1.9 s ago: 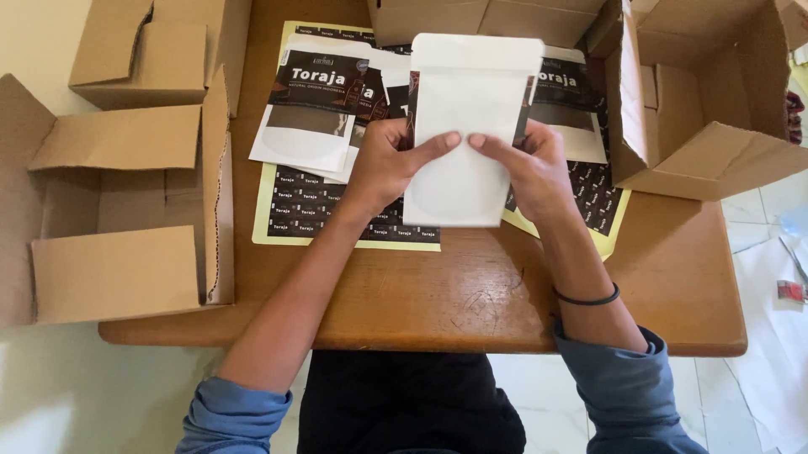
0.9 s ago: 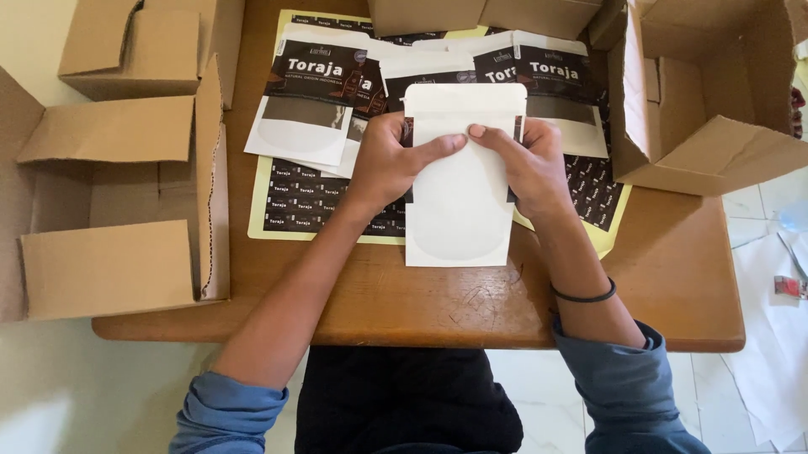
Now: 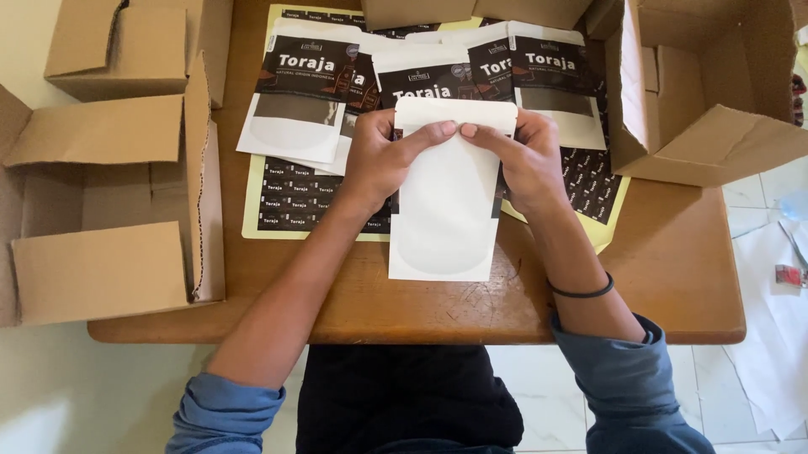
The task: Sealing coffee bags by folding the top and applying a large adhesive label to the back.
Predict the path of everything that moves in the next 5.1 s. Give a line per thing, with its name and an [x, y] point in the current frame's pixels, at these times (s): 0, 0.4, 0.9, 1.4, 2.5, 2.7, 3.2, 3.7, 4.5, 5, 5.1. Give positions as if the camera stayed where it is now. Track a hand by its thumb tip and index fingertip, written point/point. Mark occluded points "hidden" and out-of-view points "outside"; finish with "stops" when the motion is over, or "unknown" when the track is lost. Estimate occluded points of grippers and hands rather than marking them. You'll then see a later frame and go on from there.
white coffee pouch: [448, 189] [449, 190] [449, 179] [446, 173] [445, 166] [453, 170] [454, 177] [455, 179] [450, 184] stops
left hand: [455, 125]/[440, 137] [455, 127]/[440, 143] [452, 113]/[437, 130] [446, 106]/[434, 115] [424, 96]/[426, 113] [413, 91]/[416, 129] [420, 92]/[400, 155] [419, 90]/[395, 154] [434, 104]/[401, 161] [456, 118]/[436, 146] [455, 122]/[439, 142]
right hand: [459, 126]/[465, 124] [465, 126]/[470, 129] [470, 120]/[478, 115] [478, 116]/[487, 116] [503, 97]/[498, 137] [513, 92]/[512, 138] [513, 96]/[501, 142] [508, 99]/[492, 138] [495, 106]/[484, 142] [470, 113]/[472, 132] [465, 117]/[470, 127]

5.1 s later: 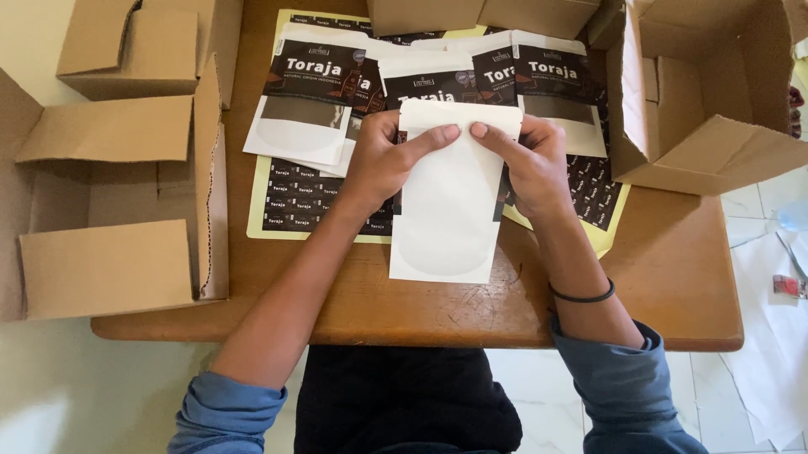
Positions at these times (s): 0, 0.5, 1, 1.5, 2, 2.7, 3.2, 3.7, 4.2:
left hand: [461, 128]/[444, 147] [459, 132]/[450, 141] [463, 126]/[453, 133] [464, 130]/[457, 132] [449, 106]/[449, 115] [433, 112]/[441, 85] [431, 120]/[437, 86] [431, 120]/[435, 83] [453, 129]/[444, 103]
right hand: [469, 123]/[474, 133] [463, 128]/[472, 133] [470, 130]/[477, 132] [471, 132]/[480, 130] [460, 136]/[470, 139] [470, 132]/[477, 141] stops

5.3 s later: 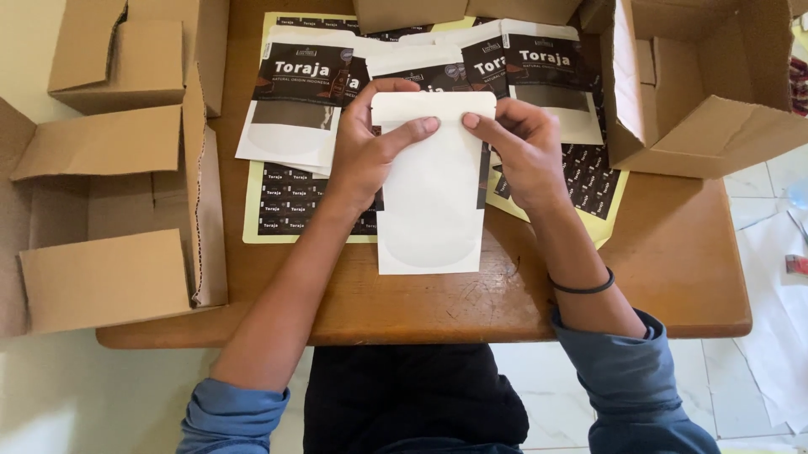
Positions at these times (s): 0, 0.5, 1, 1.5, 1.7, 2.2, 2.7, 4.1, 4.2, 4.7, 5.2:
white coffee pouch: [432, 182] [435, 177] [443, 174] [446, 178] [448, 181] [448, 190] [440, 185] [450, 192] [452, 192] [438, 192] [447, 176]
left hand: [434, 122]/[416, 94] [427, 120]/[409, 90] [386, 90]/[402, 144] [399, 97]/[411, 154] [407, 95]/[404, 158] [426, 107]/[402, 165] [446, 119]/[429, 154] [450, 132]/[441, 141] [451, 130]/[440, 141] [446, 133]/[432, 122] [428, 118]/[429, 109]
right hand: [465, 118]/[474, 131] [489, 95]/[514, 148] [496, 103]/[478, 136] [504, 92]/[506, 144] [494, 104]/[478, 139] [458, 110]/[458, 138] [459, 120]/[465, 123] [454, 125]/[463, 127] [456, 124]/[466, 126] [448, 128]/[458, 126] [466, 118]/[471, 117]

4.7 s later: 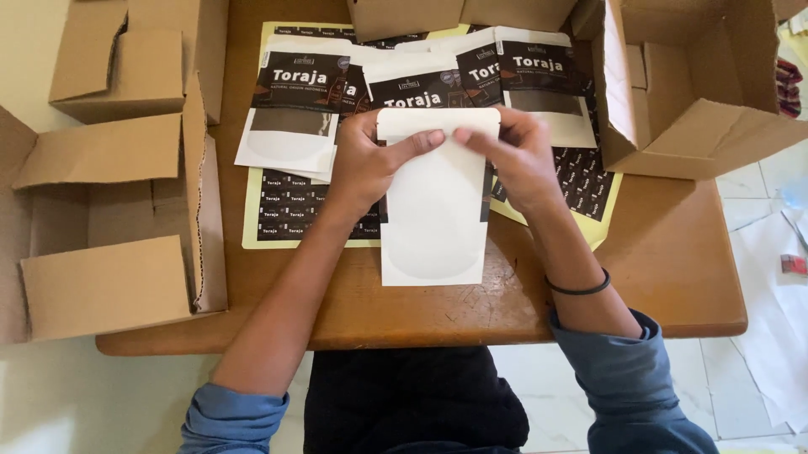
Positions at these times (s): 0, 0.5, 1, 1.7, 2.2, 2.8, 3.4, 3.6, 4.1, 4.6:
white coffee pouch: [436, 195] [444, 180] [432, 186] [435, 176] [433, 181] [438, 189] [438, 193] [435, 188] stops
left hand: [442, 138]/[429, 128] [424, 123]/[425, 115] [395, 95]/[363, 148] [399, 100]/[363, 150] [401, 100]/[364, 151] [409, 113]/[402, 161] [419, 121]/[402, 169] [415, 114]/[402, 161] [408, 111]/[398, 156] [436, 121]/[419, 160]
right hand: [444, 133]/[454, 131] [462, 123]/[466, 122] [459, 121]/[475, 155] [501, 94]/[523, 147] [487, 100]/[512, 150] [477, 111]/[466, 147] [457, 124]/[460, 148] [461, 122]/[464, 140] [483, 106]/[485, 153] [461, 124]/[468, 155]

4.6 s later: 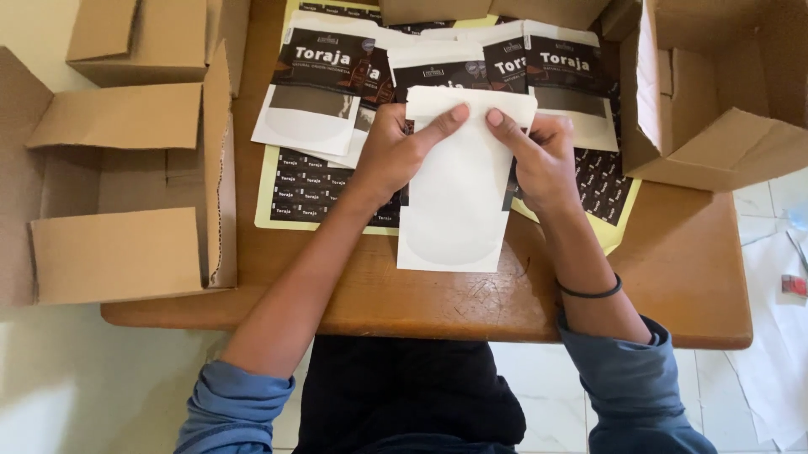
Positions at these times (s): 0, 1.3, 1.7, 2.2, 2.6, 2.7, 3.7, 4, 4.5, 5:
left hand: [473, 109]/[450, 148] [464, 117]/[452, 126] [443, 103]/[437, 116] [431, 80]/[419, 140] [436, 88]/[424, 144] [435, 88]/[423, 144] [457, 103]/[424, 156] [469, 113]/[431, 158] [479, 132]/[459, 145] [462, 133]/[452, 130]
right hand: [489, 115]/[493, 148] [484, 118]/[494, 115] [508, 107]/[502, 110] [538, 93]/[546, 145] [525, 105]/[508, 144] [526, 105]/[504, 143] [495, 114]/[488, 141] [485, 112]/[490, 139] [483, 114]/[489, 143] [476, 121]/[475, 133]

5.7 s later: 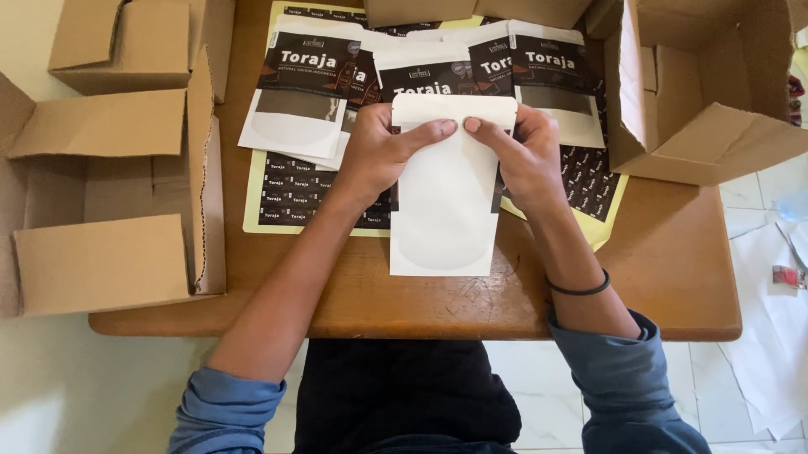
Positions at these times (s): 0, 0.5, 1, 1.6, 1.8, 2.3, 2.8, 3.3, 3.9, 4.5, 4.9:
white coffee pouch: [447, 184] [449, 179] [450, 178] [449, 175] [451, 172] [450, 168] [448, 166] [443, 164] [434, 155] [412, 161] [403, 178]
left hand: [451, 129]/[443, 128] [448, 124]/[443, 131] [445, 121]/[437, 129] [448, 112]/[441, 113] [450, 112]/[440, 109] [442, 104]/[430, 103] [444, 100]/[427, 103] [419, 93]/[409, 103] [395, 78]/[395, 85] [404, 86]/[395, 100] [428, 105]/[413, 118]
right hand: [463, 121]/[469, 125] [465, 119]/[471, 122] [468, 118]/[473, 114] [474, 113]/[481, 111] [479, 110]/[486, 108] [484, 113]/[491, 111] [493, 103]/[497, 99] [495, 101]/[498, 100] [488, 117]/[495, 108] [482, 142]/[472, 101] [453, 138]/[454, 131]

